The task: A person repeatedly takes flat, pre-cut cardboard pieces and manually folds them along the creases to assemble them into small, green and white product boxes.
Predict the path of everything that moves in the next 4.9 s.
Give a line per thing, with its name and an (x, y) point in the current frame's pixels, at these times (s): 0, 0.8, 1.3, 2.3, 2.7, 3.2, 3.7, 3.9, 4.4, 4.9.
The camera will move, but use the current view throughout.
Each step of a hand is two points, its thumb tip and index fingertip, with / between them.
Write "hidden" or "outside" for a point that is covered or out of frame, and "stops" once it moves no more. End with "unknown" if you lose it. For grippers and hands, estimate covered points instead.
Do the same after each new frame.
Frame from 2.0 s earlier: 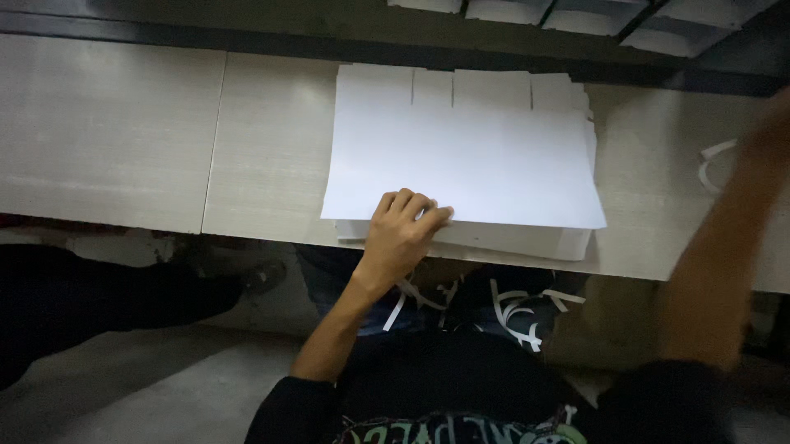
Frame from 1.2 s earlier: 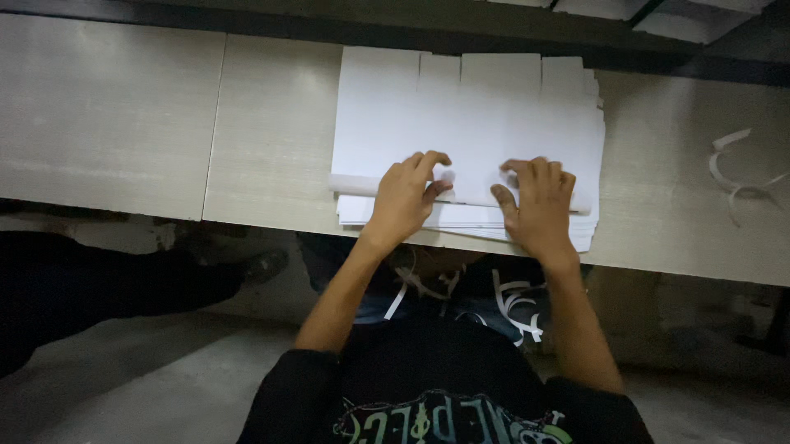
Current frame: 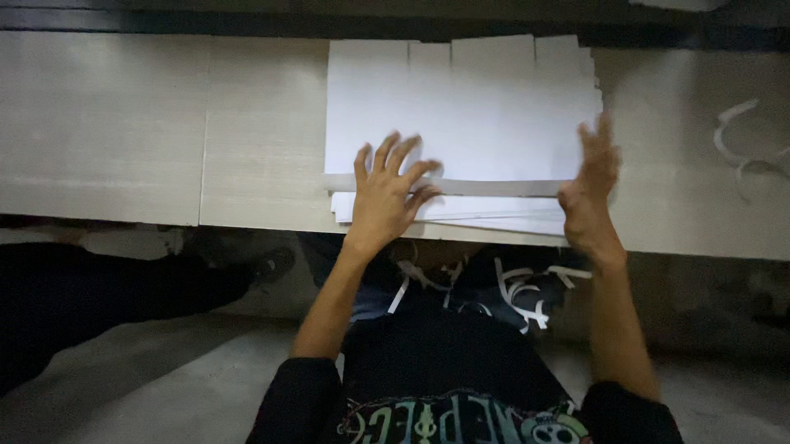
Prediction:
green and white cardboard box blank: (457, 117) (448, 121) (458, 126) (463, 120) (401, 118) (410, 130) (370, 113) (352, 114) (341, 116) (351, 111)
left hand: (441, 199)/(436, 169) (449, 195)/(445, 158) (464, 194)/(464, 149) (463, 198)/(454, 151) (429, 211)/(414, 211) (378, 201)/(398, 141) (425, 186)/(354, 148) (452, 213)/(396, 174) (447, 213)/(447, 193) (446, 209)/(455, 198)
right hand: (554, 188)/(580, 137) (511, 197)/(543, 148) (489, 192)/(523, 128) (501, 182)/(500, 156) (430, 208)/(448, 131) (460, 200)/(473, 150) (454, 227)/(461, 220) (466, 217)/(481, 214) (472, 217)/(483, 220) (477, 221)/(478, 220)

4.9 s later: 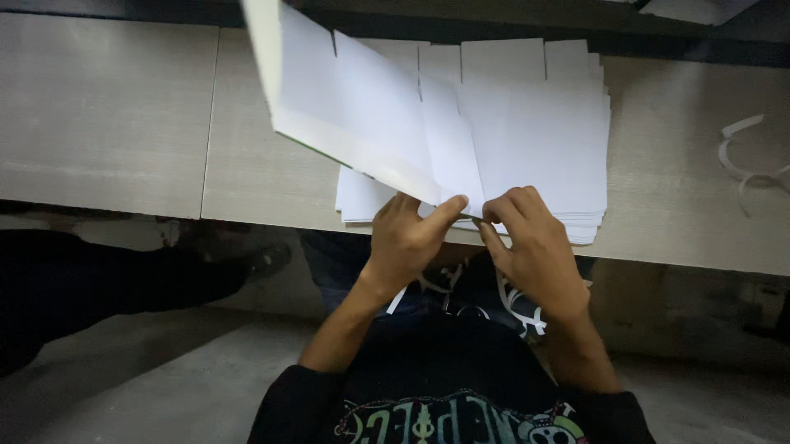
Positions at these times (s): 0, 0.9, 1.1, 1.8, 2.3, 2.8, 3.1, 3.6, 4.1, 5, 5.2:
green and white cardboard box blank: (364, 111) (364, 134) (370, 163) (461, 207) (456, 236) (457, 242) (454, 239) (452, 237) (464, 229) (461, 210) (462, 212)
curled white tape backing strip: hidden (619, 191) (662, 176) stops
left hand: (455, 214)/(465, 204) (378, 232)/(371, 213) (270, 267)/(292, 223) (397, 155)/(396, 152) (420, 165)/(418, 162) (442, 165)/(428, 181) (445, 165)/(430, 180) (442, 164)/(429, 180) (454, 156)/(439, 168) (436, 181)/(441, 141) (435, 180)/(441, 141)
right hand: (485, 227)/(487, 226) (615, 204)/(616, 207) (661, 224)/(725, 189) (576, 233)/(537, 194) (471, 201)/(476, 150) (466, 203)/(471, 158) (456, 209)/(460, 166) (453, 211)/(458, 170) (464, 154)/(460, 165) (455, 175)/(448, 141) (450, 187)/(442, 154)

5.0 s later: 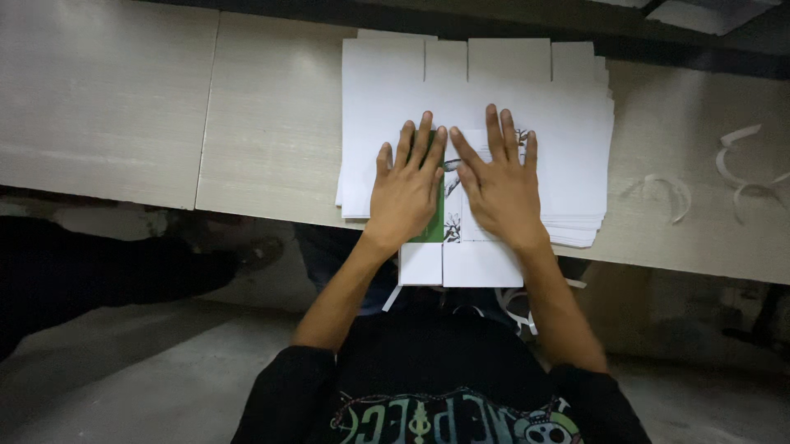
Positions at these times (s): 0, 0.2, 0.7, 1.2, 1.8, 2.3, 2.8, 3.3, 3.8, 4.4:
green and white cardboard box blank: (464, 207) (465, 209) (463, 207) (445, 239) (451, 237) (526, 190) (511, 194) (502, 133) (510, 171) (505, 165)
left hand: (440, 177)/(447, 136) (439, 176)/(446, 136) (434, 170)/(439, 130) (456, 202)/(434, 124) (436, 150)/(448, 134) (439, 283)/(428, 180) (483, 236)/(467, 205) (498, 228)/(437, 138) (472, 218)/(463, 198) (477, 229)/(466, 186)
right hand: (460, 172)/(453, 137) (454, 184)/(447, 150) (486, 271)/(485, 246) (442, 242)/(465, 173) (483, 256)/(502, 213) (504, 225)/(557, 184) (500, 231)/(550, 219) (460, 300)/(547, 237) (557, 216)/(541, 191) (541, 184)/(537, 182)

